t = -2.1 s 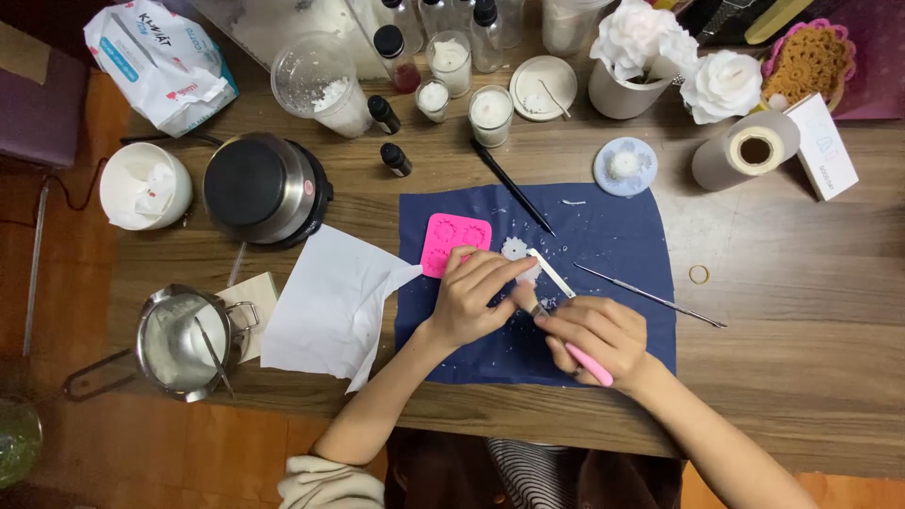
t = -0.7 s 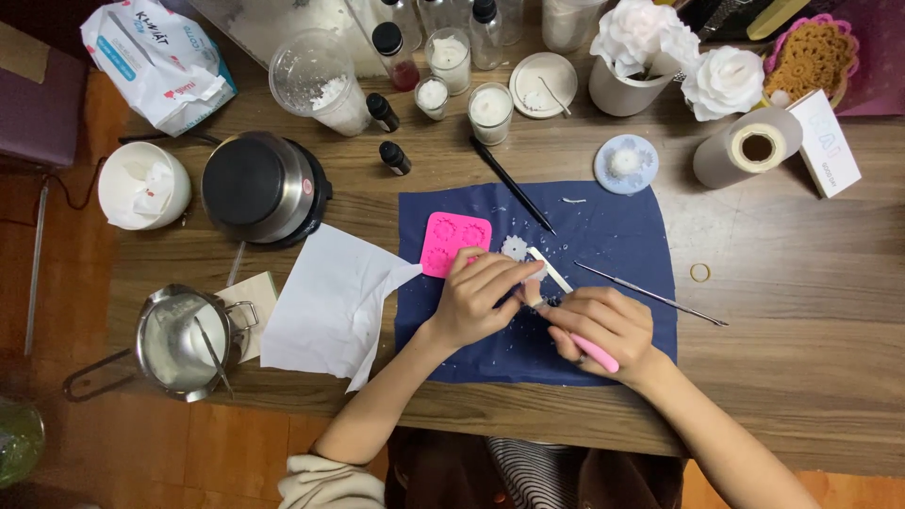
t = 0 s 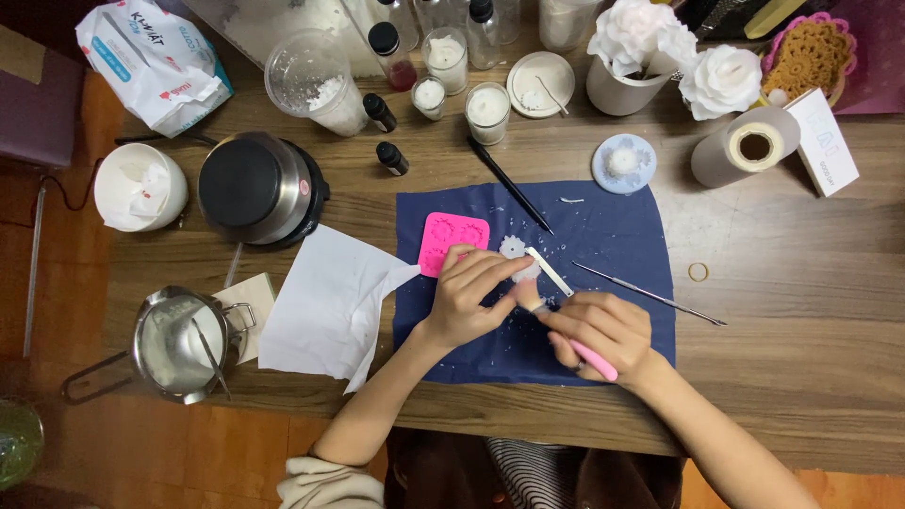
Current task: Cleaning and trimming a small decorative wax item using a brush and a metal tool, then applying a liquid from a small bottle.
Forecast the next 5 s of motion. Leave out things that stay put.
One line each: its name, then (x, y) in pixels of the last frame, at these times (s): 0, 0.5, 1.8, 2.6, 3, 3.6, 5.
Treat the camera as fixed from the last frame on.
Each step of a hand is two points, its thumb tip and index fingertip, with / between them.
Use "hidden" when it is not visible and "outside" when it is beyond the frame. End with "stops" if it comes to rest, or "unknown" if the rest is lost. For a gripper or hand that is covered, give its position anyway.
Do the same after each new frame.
pink-handled makeup brush: (566, 334) (580, 306) (580, 314) (576, 308) (568, 324) (613, 282) (556, 320)
right hand: (552, 329)/(547, 322) (569, 305)/(563, 293) (567, 311)/(562, 299) (564, 304)/(560, 294) (555, 321)/(548, 310) (596, 280)/(598, 268) (530, 316)/(526, 309)

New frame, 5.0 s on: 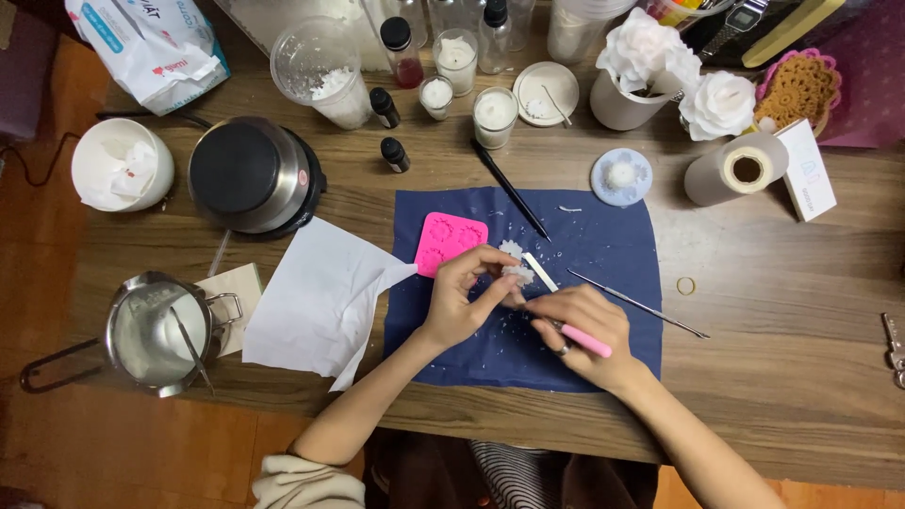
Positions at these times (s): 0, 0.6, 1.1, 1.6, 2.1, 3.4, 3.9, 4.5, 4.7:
pink-handled makeup brush: (557, 325) (580, 322) (607, 326) (575, 323) (606, 320) (566, 326) (601, 315) (557, 326) (561, 325)
right hand: (532, 320)/(527, 313) (558, 318)/(553, 304) (579, 319)/(574, 305) (553, 317)/(547, 303) (579, 314)/(577, 300) (544, 319)/(537, 310) (574, 309)/(569, 295) (533, 320)/(526, 308) (536, 319)/(530, 314)

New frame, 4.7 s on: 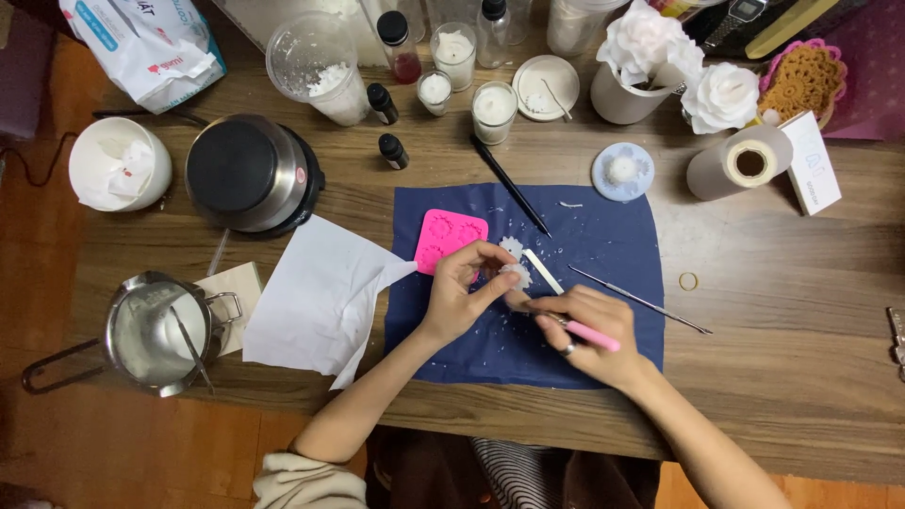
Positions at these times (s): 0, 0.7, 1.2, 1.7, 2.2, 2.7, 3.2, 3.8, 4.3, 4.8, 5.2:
pink-handled makeup brush: (561, 322) (564, 322) (598, 303) (595, 275) (600, 269) (609, 280) (614, 277) (596, 291) (591, 290) (578, 334) (539, 388)
small white wax flower: (515, 276) (515, 273) (515, 264) (523, 277) (526, 282) (523, 275) (530, 277) (523, 271) (522, 267) (516, 263) (620, 174)
left hand: (517, 276)/(515, 258) (523, 278)/(523, 257) (524, 283)/(522, 241) (530, 287)/(530, 259) (531, 297)/(531, 267) (525, 286)/(522, 255) (531, 290)/(532, 261) (526, 290)/(525, 253) (525, 286)/(526, 248) (534, 283)/(533, 248) (641, 203)/(651, 170)
right hand: (536, 317)/(530, 311) (539, 318)/(539, 309) (573, 300)/(572, 289) (589, 269)/(576, 264) (605, 264)/(586, 262) (607, 275)/(590, 266) (616, 276)/(598, 263) (578, 287)/(577, 271) (574, 284)/(572, 270) (552, 333)/(544, 318) (552, 408)/(519, 376)

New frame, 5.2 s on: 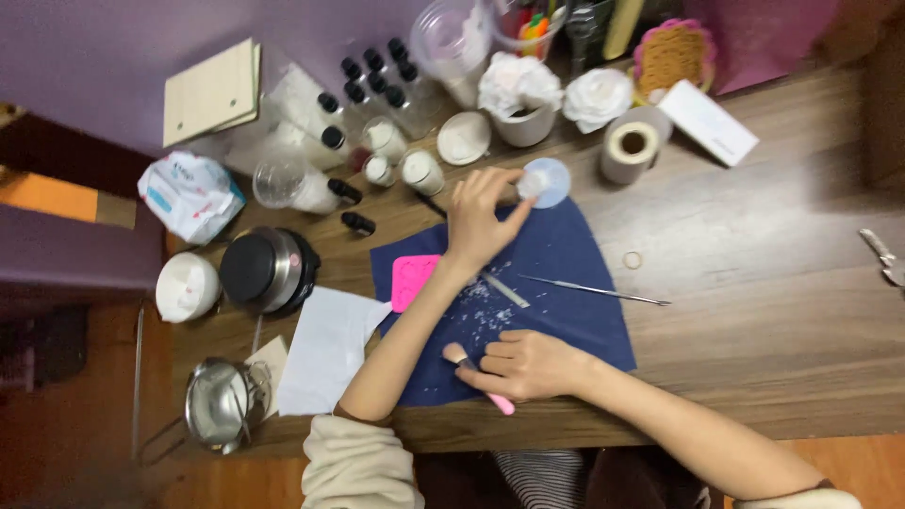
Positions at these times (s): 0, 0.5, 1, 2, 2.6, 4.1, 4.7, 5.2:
pink-handled makeup brush: (478, 379) (481, 389) (481, 368) (498, 323) (492, 307) (493, 301) (506, 299) (481, 341)
small white wax flower: (467, 271) (467, 271) (467, 272) (478, 304) (470, 304) (478, 301) (482, 299) (473, 291)
left hand: (532, 203)/(524, 175) (542, 191)/(529, 168) (467, 291)/(461, 262) (462, 303)/(458, 283) (459, 298)/(457, 282) (463, 297)/(464, 278) (465, 297)/(465, 281) (458, 293)/(457, 273)
right hand: (485, 392)/(465, 373) (478, 378)/(471, 377) (470, 369)/(465, 361) (485, 318)/(477, 308) (480, 301)/(476, 298) (477, 297)/(474, 294) (490, 296)/(485, 294) (465, 338)/(461, 337)

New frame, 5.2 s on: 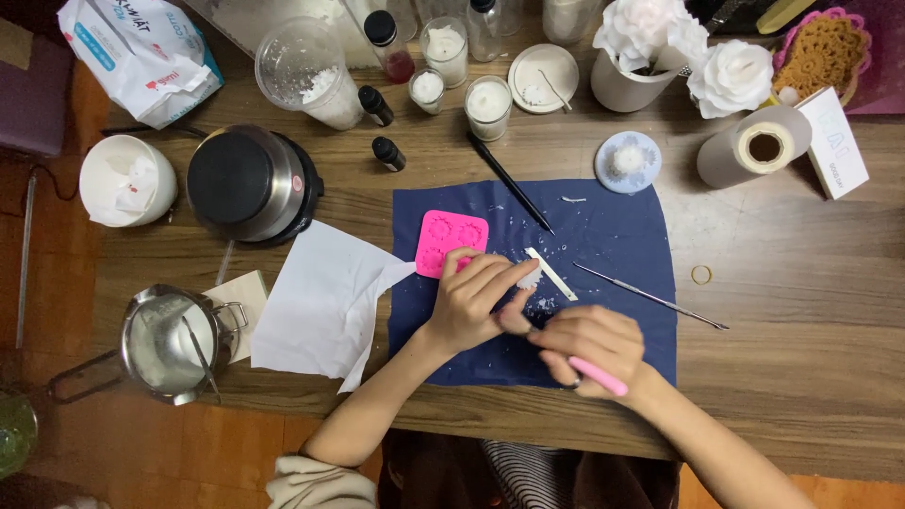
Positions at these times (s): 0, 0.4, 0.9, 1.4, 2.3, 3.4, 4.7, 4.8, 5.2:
pink-handled makeup brush: (563, 355) (563, 341) (584, 339) (570, 340) (596, 331) (589, 321) (597, 324) (583, 319) (602, 323)
left hand: (525, 283)/(537, 262) (516, 284)/(535, 262) (521, 283)/(537, 265) (526, 285)/(540, 266) (527, 286)/(541, 265) (524, 285)/(532, 277) (520, 281)/(517, 262) (522, 280)/(519, 259) (515, 273)/(524, 256)
right hand: (542, 348)/(534, 343) (540, 332)/(535, 329) (563, 329)/(557, 328) (552, 327)/(547, 323) (579, 322)/(573, 314) (570, 317)/(563, 306) (581, 317)/(573, 305) (561, 312)/(553, 302) (582, 316)/(573, 308)

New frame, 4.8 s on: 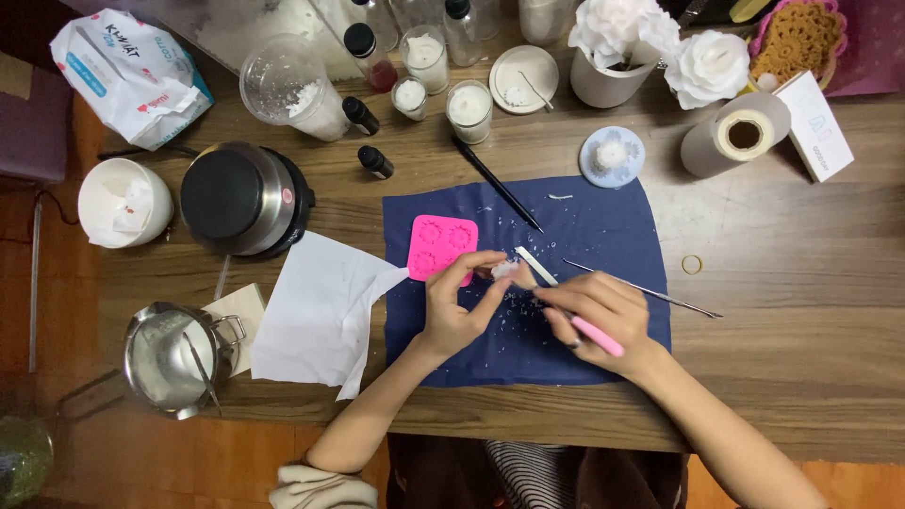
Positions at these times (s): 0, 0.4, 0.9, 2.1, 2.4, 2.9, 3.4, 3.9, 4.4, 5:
pink-handled makeup brush: (567, 314) (586, 317) (582, 317) (570, 327) (569, 329) (585, 338) (580, 308) (568, 317) (570, 318) (557, 328)
right hand: (545, 308)/(537, 299) (566, 311)/(557, 304) (563, 313)/(560, 303) (550, 317)/(542, 314) (547, 320)/(541, 318) (561, 324)/(555, 322) (564, 300)/(556, 291) (547, 313)/(540, 305) (551, 313)/(542, 305) (535, 322)/(531, 316)

